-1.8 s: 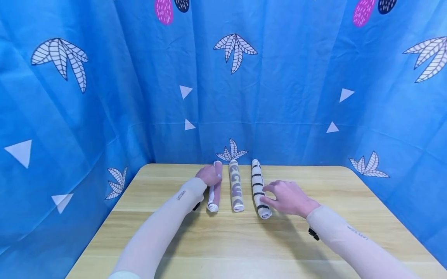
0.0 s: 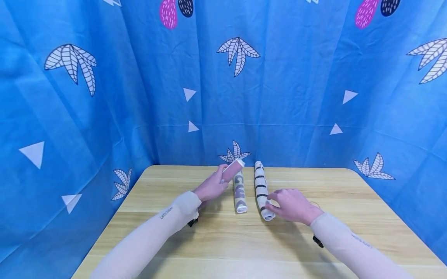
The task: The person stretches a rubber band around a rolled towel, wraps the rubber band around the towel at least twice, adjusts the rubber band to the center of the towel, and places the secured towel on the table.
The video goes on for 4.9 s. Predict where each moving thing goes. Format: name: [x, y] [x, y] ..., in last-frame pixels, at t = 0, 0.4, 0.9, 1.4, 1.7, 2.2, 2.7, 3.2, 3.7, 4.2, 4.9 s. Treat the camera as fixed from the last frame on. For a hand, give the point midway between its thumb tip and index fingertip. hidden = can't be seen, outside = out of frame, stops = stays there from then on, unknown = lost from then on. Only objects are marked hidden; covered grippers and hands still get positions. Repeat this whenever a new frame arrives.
pink rolled towel: [221, 182] [222, 185] [224, 190] [226, 194] stops
thin rubber band: hidden hidden [286, 208] [286, 208] [286, 208] [284, 209] [283, 211] [276, 202] [275, 201] [274, 196] [271, 197]
left hand: [226, 174] [229, 179] [232, 185] [235, 191] [235, 191] [236, 192] [237, 192] [236, 192] [235, 191] [235, 191] [238, 192]
right hand: [264, 205] [269, 206] [281, 205] [291, 207] [290, 207] [281, 207] [280, 211] [276, 205] [272, 199] [270, 195] [267, 194]

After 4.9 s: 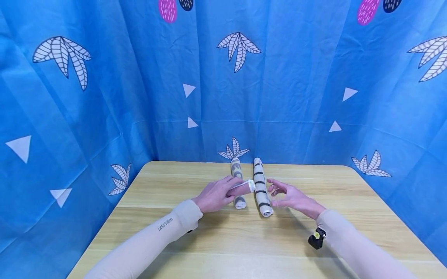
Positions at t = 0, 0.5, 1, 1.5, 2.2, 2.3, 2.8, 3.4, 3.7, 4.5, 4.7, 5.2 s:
pink rolled towel: [226, 194] [232, 197] [236, 200] [235, 201] [232, 216] [231, 214] [231, 215] [229, 204] [232, 200] stops
thin rubber band: [271, 195] [264, 193] [256, 193] [251, 194] [244, 189] [240, 187] [244, 189] [242, 188] [246, 189] [248, 191] stops
left hand: [238, 190] [245, 196] [249, 197] [247, 201] [244, 191] [241, 186] [249, 195] [246, 191] [250, 195] stops
right hand: [267, 192] [258, 192] [249, 193] [247, 192] [272, 164] [271, 164] [243, 188] [248, 186] [251, 182] [250, 186] [250, 187] [253, 184]

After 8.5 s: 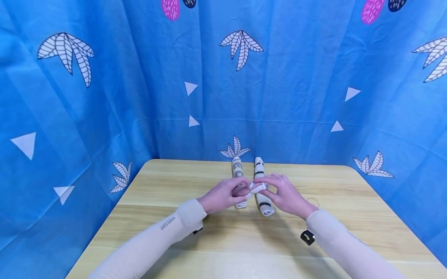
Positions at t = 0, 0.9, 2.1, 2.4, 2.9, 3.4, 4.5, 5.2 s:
right hand: [253, 188] [253, 186] [254, 184] [254, 183] [256, 180] [251, 190] [253, 181] [251, 185]

